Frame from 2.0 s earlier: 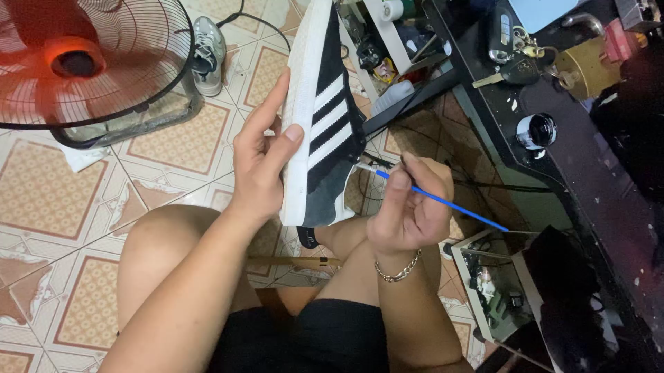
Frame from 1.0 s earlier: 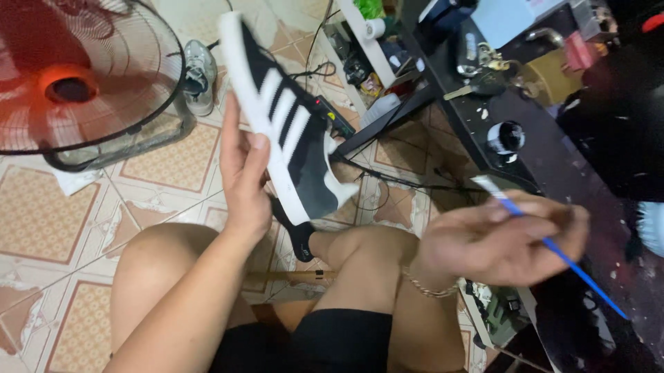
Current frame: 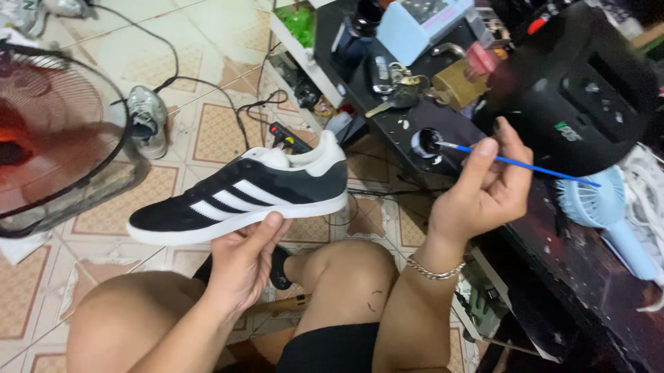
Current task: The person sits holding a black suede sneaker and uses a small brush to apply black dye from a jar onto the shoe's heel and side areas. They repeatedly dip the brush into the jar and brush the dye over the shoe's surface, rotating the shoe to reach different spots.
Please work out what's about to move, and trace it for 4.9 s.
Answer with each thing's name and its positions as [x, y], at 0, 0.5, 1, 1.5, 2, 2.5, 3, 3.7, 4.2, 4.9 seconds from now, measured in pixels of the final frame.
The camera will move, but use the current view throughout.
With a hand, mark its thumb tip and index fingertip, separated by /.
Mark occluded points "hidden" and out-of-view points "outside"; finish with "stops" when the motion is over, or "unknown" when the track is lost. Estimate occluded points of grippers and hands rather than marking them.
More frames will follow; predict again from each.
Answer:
small blue-handled paintbrush: [516, 164] [393, 230] [343, 229] [340, 226] [343, 226] [349, 225] [546, 181] [526, 166] [529, 174] [350, 229]
left hand: [274, 216]/[271, 193] [285, 215]/[274, 188] [286, 215]/[275, 189] [286, 216]/[277, 191] [285, 216]/[274, 190] [281, 214]/[270, 189] [282, 219]/[273, 193] [288, 219]/[275, 192] [291, 219]/[279, 188] [285, 215]/[272, 186]
right hand: [491, 142]/[505, 125] [379, 211]/[389, 197] [322, 207]/[328, 200] [319, 204]/[324, 199] [323, 203]/[327, 198] [327, 201]/[334, 196] [532, 155]/[580, 146] [500, 139]/[529, 123] [519, 151]/[551, 137] [328, 209]/[335, 195]

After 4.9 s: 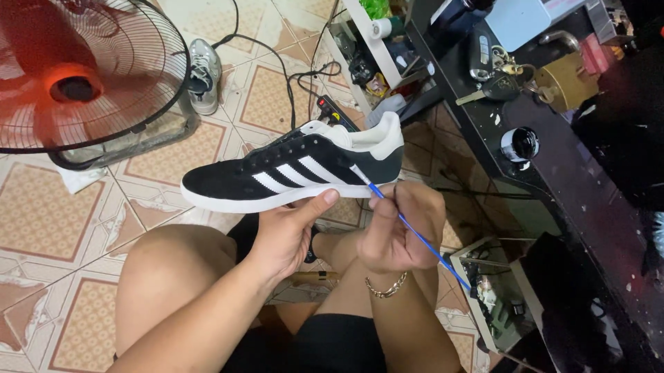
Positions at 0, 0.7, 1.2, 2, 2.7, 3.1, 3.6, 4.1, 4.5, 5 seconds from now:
small blue-handled paintbrush: [409, 225] [406, 219] [405, 217] [547, 244] [605, 191] [555, 262] [413, 232] [411, 221] [417, 223] [442, 234]
right hand: [387, 199]/[400, 186] [381, 191]/[393, 178] [387, 189]/[396, 177] [536, 221]/[585, 205] [575, 156]/[621, 137] [563, 236]/[608, 219] [393, 208]/[410, 192] [391, 197]/[404, 181] [399, 198]/[409, 183] [423, 206]/[441, 189]

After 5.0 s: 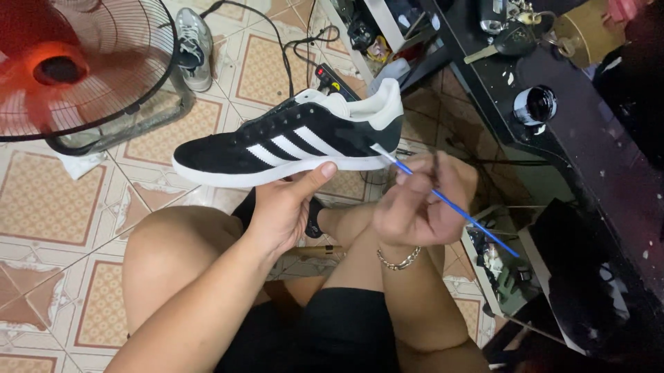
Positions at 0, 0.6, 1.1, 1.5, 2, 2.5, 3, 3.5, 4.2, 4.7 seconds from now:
black suede sneaker with white stripes: [292, 142] [290, 154] [259, 353] outside outside outside outside outside outside [311, 358]
small blue-handled paintbrush: [444, 200] [568, 298] outside outside outside outside outside outside outside outside
left hand: [330, 170]/[317, 138] [323, 182]/[313, 159] outside/[293, 322] outside outside outside outside outside outside/[332, 364] outside/[328, 331]
right hand: [424, 173]/[442, 153] [546, 270]/[591, 259] outside outside outside outside outside outside outside outside

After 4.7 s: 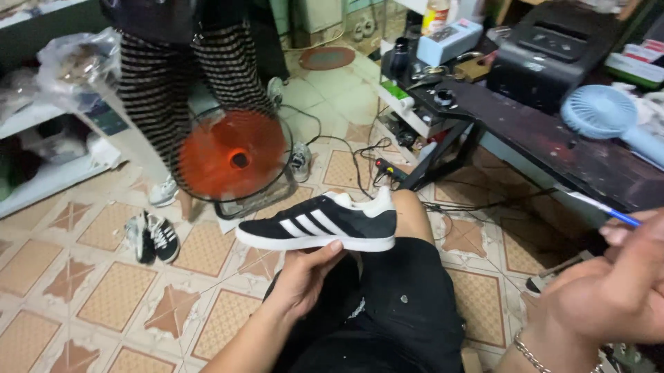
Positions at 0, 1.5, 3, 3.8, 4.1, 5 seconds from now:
black suede sneaker with white stripes: [316, 223] [328, 160] [323, 150] [323, 148] [322, 149] [322, 158]
small blue-handled paintbrush: [622, 218] [479, 75] [377, 142] [375, 143] [375, 145] [490, 83]
left hand: [338, 246]/[331, 221] [345, 169]/[344, 161] [343, 158]/[338, 150] [342, 156]/[338, 148] [342, 158]/[338, 150] [342, 167]/[339, 159]
right hand: [648, 230]/[606, 248] [460, 73]/[473, 53] [370, 138]/[374, 123] [366, 137]/[366, 128] [364, 138]/[366, 126] [468, 74]/[485, 59]

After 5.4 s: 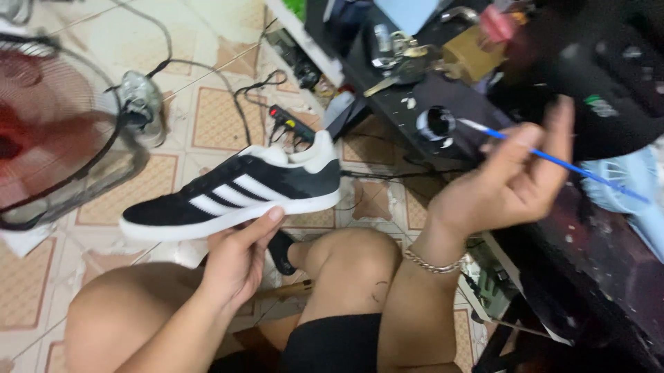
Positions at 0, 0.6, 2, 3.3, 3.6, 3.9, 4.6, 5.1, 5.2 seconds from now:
small blue-handled paintbrush: [551, 160] [361, 214] [388, 215] [507, 219] [376, 238] [365, 230] stops
right hand: [527, 127]/[559, 104] [342, 199]/[350, 180] [364, 192]/[377, 170] [504, 192]/[536, 169] [363, 218]/[372, 198] [344, 209]/[347, 194] [342, 206]/[348, 191] [347, 206]/[353, 191] [347, 206]/[354, 191]

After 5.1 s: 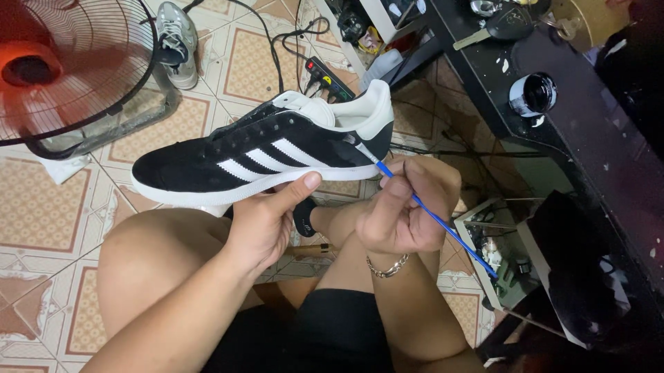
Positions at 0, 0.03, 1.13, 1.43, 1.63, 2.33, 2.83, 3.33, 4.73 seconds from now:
black suede sneaker with white stripes: [267, 151] [267, 151] [270, 111] [294, 116] [298, 114] [283, 132] [280, 136] stops
small blue-handled paintbrush: [421, 205] [421, 205] [637, 148] [646, 148] [647, 148] [390, 210] [367, 205] stops
left hand: [313, 181]/[300, 149] [313, 180]/[300, 148] [269, 144]/[262, 100] [267, 140]/[257, 87] [271, 132]/[262, 87] [267, 144]/[253, 100] stops
right hand: [402, 181]/[414, 165] [403, 181]/[415, 165] [609, 108]/[649, 86] [618, 107]/[654, 84] [640, 113]/outside [360, 199]/[372, 170] [338, 198]/[342, 169] [335, 202]/[340, 173] [330, 198]/[337, 170]

